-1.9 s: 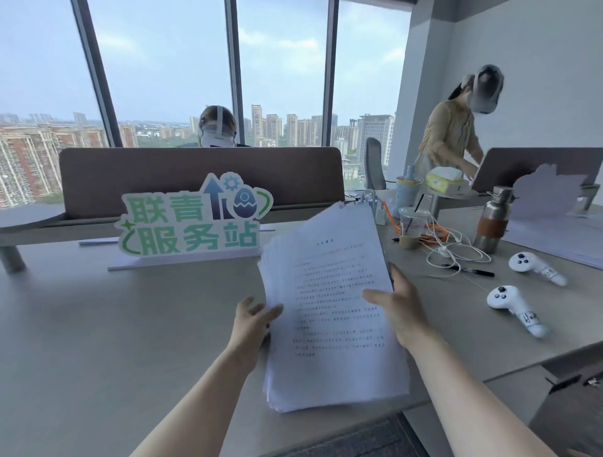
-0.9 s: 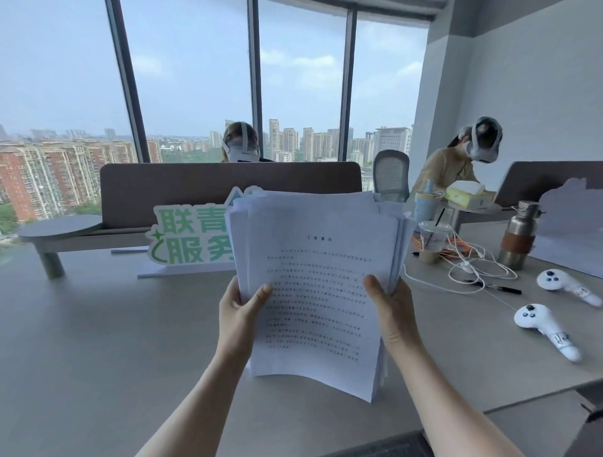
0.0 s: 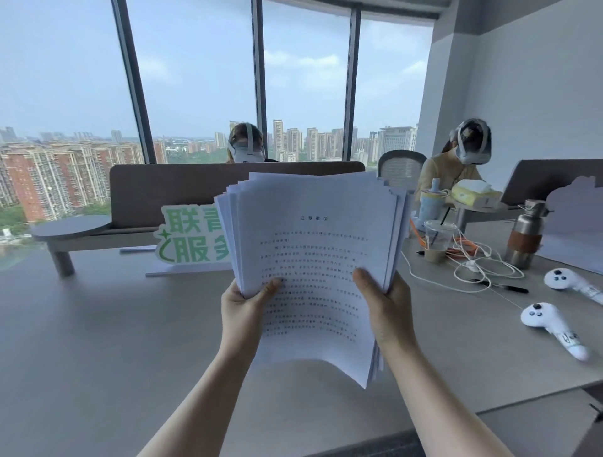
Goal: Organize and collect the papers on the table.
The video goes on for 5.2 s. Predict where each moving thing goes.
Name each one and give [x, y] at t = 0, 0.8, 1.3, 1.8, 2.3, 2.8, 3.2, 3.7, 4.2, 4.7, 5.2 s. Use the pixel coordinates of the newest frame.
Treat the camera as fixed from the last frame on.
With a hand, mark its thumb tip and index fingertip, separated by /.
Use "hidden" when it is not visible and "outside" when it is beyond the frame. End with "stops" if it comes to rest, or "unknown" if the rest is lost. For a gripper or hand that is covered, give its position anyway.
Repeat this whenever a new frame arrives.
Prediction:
stack of printed white papers: [311, 273] [308, 290] [285, 263] [285, 326] [284, 330] [281, 321] [280, 328] [275, 303] [278, 312] [271, 321] [274, 325]
left hand: [281, 284]/[273, 277] [276, 313]/[269, 304] [249, 255]/[232, 259] [271, 280]/[264, 275] [230, 307]/[210, 286] [220, 312]/[212, 304] [226, 334]/[213, 321] [221, 317]/[209, 311] [223, 340]/[215, 331] [197, 280]/[192, 273] [180, 259]/[187, 265]
right hand: [352, 275]/[355, 264] [342, 300]/[344, 288] [357, 274]/[402, 238] [343, 310]/[345, 300] [343, 311]/[343, 300] [343, 307]/[347, 293] [349, 316]/[346, 299] [341, 304]/[340, 300] [341, 325]/[340, 314] [357, 241]/[358, 277] [354, 256]/[345, 273]

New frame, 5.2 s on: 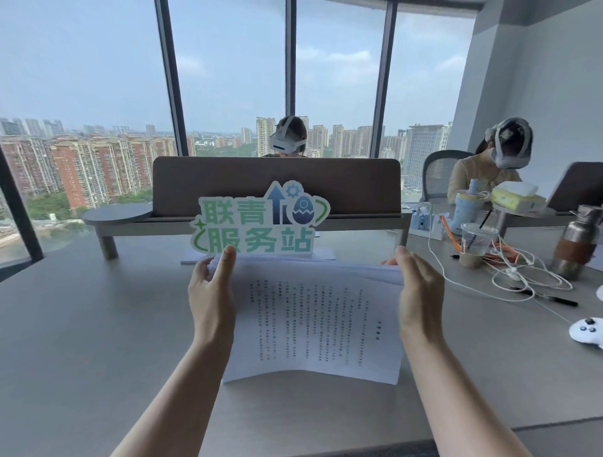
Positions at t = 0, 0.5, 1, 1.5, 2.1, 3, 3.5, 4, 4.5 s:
stack of printed white papers: [313, 318] [312, 324] [312, 326] [315, 328] [311, 319] [295, 312] [294, 309] [276, 310] [110, 332]
left hand: [225, 248]/[229, 255] [226, 249]/[225, 267] [224, 260]/[233, 259] [222, 257]/[213, 283] [253, 310]/[244, 297] [245, 335]/[239, 322] [246, 338]/[241, 324] [224, 346]/[219, 333] [16, 412]/[16, 388]
right hand: [397, 255]/[385, 271] [396, 259]/[392, 265] [399, 267]/[393, 266] [371, 329]/[374, 302] [368, 309]/[370, 302] [356, 323]/[354, 306] [344, 337]/[346, 320] [335, 330]/[334, 314] [199, 328]/[201, 312]

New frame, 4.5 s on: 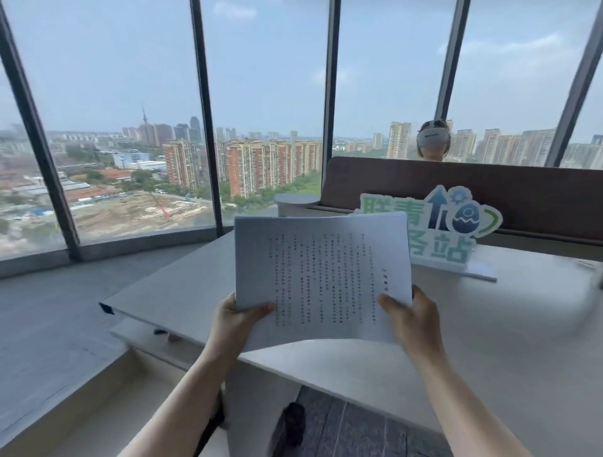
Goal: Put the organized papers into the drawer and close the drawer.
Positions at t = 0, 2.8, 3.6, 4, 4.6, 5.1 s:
stack of printed white papers: [322, 279] outside outside outside stops
grey cabinet drawer with lock: [118, 415] [118, 415] [118, 415] [118, 415] outside outside
right hand: [381, 297]/[383, 284] [165, 405]/[165, 393] [155, 400]/[156, 403] [92, 449]/outside outside outside

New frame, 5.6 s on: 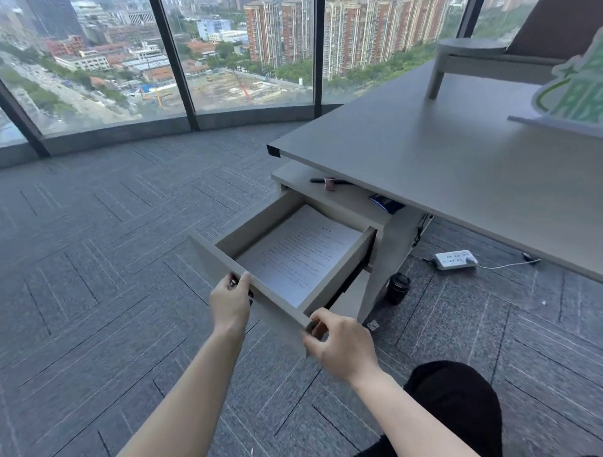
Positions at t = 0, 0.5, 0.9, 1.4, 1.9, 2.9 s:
grey cabinet drawer with lock: [281, 264] [301, 246] [311, 235] [321, 224] [325, 217] [327, 214]
left hand: [248, 272]/[250, 288] [281, 253]/[289, 246] [301, 240]/[291, 227] [320, 229]/[310, 217] [330, 227]/[318, 212] [337, 225]/[323, 209]
right hand: [299, 330]/[309, 329] [337, 286]/[348, 298] [357, 263]/[375, 279] [373, 244]/[384, 262] [378, 237]/[389, 257] [387, 234]/[399, 254]

